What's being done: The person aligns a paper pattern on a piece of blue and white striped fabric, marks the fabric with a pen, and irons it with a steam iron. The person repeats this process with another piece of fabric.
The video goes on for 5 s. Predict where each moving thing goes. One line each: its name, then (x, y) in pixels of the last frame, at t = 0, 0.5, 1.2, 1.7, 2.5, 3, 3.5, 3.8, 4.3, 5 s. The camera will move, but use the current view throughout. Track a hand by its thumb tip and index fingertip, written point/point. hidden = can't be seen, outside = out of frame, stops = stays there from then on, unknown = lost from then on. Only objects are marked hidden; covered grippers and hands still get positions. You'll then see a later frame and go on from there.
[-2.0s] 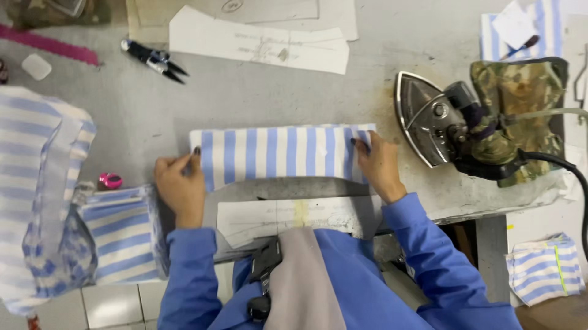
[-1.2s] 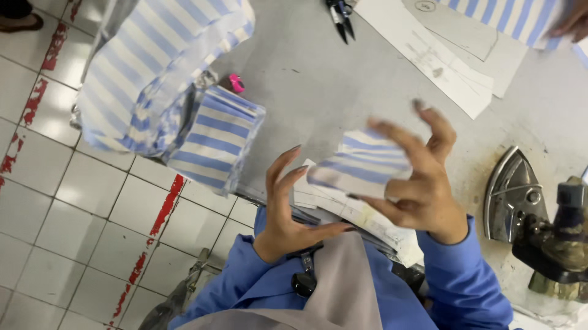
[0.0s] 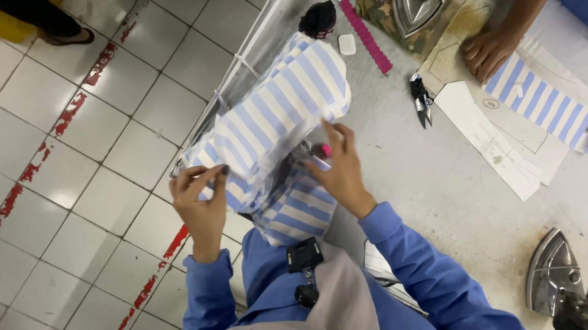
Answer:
blue and white striped fabric piece: (268, 115) (511, 66) (389, 203) (482, 260) (501, 254) (492, 243) (445, 222) (444, 227) (449, 229) (457, 213)
left hand: (225, 170)/(222, 168) (278, 137)/(272, 108) (394, 232)/(392, 222) (476, 277)/(463, 272) (525, 274)/(528, 257) (448, 219)/(449, 205) (405, 184)/(397, 182) (397, 187)/(396, 187) (400, 177)/(402, 175) (373, 222)/(370, 215)
right hand: (307, 162)/(324, 120) outside/(582, 88) (433, 231)/(431, 236) (586, 313)/outside outside/(468, 280) (557, 290)/(556, 273) (505, 259)/(500, 267) (502, 269)/(509, 270) (487, 268)/(505, 258) (465, 303)/(483, 305)

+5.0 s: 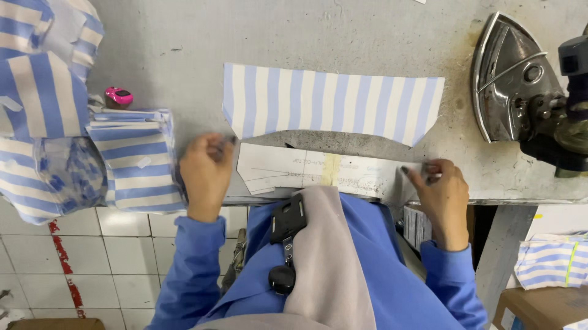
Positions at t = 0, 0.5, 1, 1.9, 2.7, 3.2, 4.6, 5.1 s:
white paper pattern with yellow tape: (328, 171) (347, 108) (336, 100) (336, 101) (337, 101) (337, 99) (332, 96) (338, 99)
left hand: (229, 145)/(219, 139) (237, 102)/(231, 106) (232, 95)/(221, 97) (243, 89)/(230, 91) (242, 95)/(231, 93) (246, 84)/(234, 92) (237, 86)/(225, 90) (210, 94)/(211, 88)
right hand: (403, 173)/(429, 165) (438, 115)/(446, 111) (422, 112)/(436, 103) (420, 110)/(447, 100) (435, 109)/(442, 110) (433, 111)/(440, 108) (414, 112)/(431, 95) (416, 117)/(432, 99)

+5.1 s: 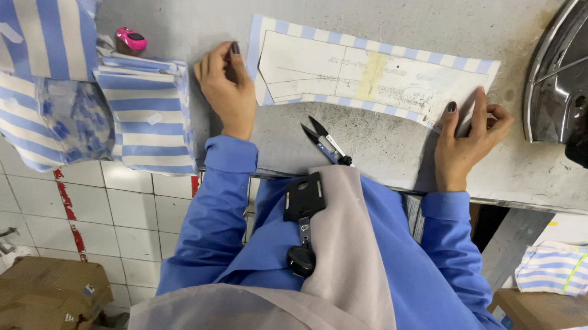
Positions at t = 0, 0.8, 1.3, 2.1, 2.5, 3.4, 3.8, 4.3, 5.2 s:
blue and white striped fabric piece: (374, 46) (374, 46) (374, 46) (374, 46) (374, 46) (374, 46) (374, 46) (374, 46) (370, 75)
white paper pattern with yellow tape: (370, 76) (372, 77) (372, 76) (373, 78) (373, 77) (369, 77) (372, 76) (372, 77) (334, 151)
left hand: (233, 54)/(234, 47) (246, 49)/(245, 47) (250, 50)/(248, 51) (291, 66)/(256, 50) (292, 64)/(259, 51) (241, 64)/(238, 49) (274, 59)/(256, 63) (259, 62)/(255, 68) (274, 37)/(257, 25)
right hand: (455, 107)/(479, 88) (445, 106)/(482, 88) (443, 106)/(482, 88) (451, 135)/(458, 114) (450, 135)/(458, 114) (447, 135)/(460, 110) (468, 118)/(482, 111) (473, 107)/(483, 112) (462, 107)/(479, 108)

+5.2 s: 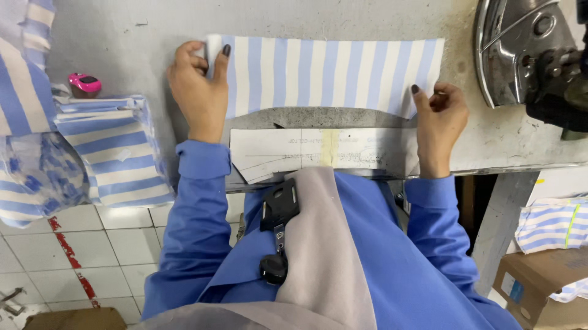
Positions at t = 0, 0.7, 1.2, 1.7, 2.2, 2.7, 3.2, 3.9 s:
blue and white striped fabric piece: (323, 73) (192, 113) (186, 122) (156, 165) (161, 146) stops
blue and white striped fabric piece: (23, 92) (23, 92) outside outside (28, 128) (76, 119) (67, 145) (59, 152)
left hand: (222, 55)/(202, 47) (32, 151)/(37, 148) outside outside outside (6, 178)/(11, 177) outside outside
right hand: (417, 88)/(432, 85) (207, 111)/(216, 114) (184, 124)/(211, 134) (161, 200)/(138, 161) (25, 189)/outside outside outside outside

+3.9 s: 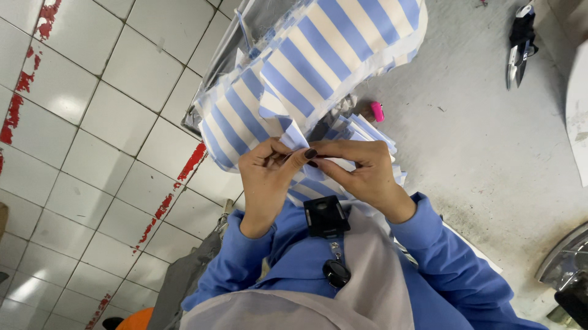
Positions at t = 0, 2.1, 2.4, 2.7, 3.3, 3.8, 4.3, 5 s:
blue and white striped fabric piece: (292, 124) (511, 148) (549, 292) (501, 242) (495, 212) (504, 211) (523, 200) (523, 200)
white paper pattern with yellow tape: (464, 243) (464, 243) (464, 243) (464, 243) (464, 243) (464, 243) (464, 243) (513, 279)
left hand: (310, 149)/(299, 156) (466, 207)/(486, 117) (425, 247)/(428, 242) (478, 211)/(474, 204) (466, 168)/(466, 166) (465, 158)/(468, 156) (445, 181)/(469, 166) (415, 214)/(414, 204)
right hand: (314, 157)/(310, 149) (546, 225)/(538, 217) outside (570, 291)/(573, 291) (545, 251)/(543, 251) (535, 258)/(558, 250) (518, 254)/(546, 255) (512, 285)/(514, 286)

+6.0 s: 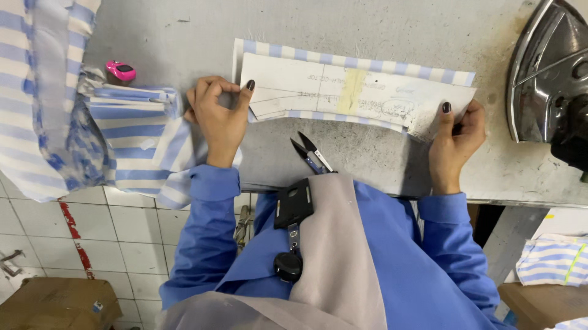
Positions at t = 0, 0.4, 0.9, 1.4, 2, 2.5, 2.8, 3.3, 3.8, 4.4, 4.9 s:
left hand: (251, 88)/(242, 97) (249, 85)/(236, 94) (251, 82)/(236, 94) (254, 84)/(238, 95) (253, 86)/(242, 93) (251, 86)/(243, 92) (254, 87)/(244, 89) (250, 83)/(237, 91) (243, 81)/(230, 89) stops
right hand: (449, 105)/(455, 106) (454, 112)/(465, 105) (450, 110)/(457, 112) (454, 106)/(456, 110) (459, 106)/(458, 109) (457, 111)/(456, 111) (462, 111)/(461, 113) (455, 108)/(456, 113) (445, 107)/(449, 111) stops

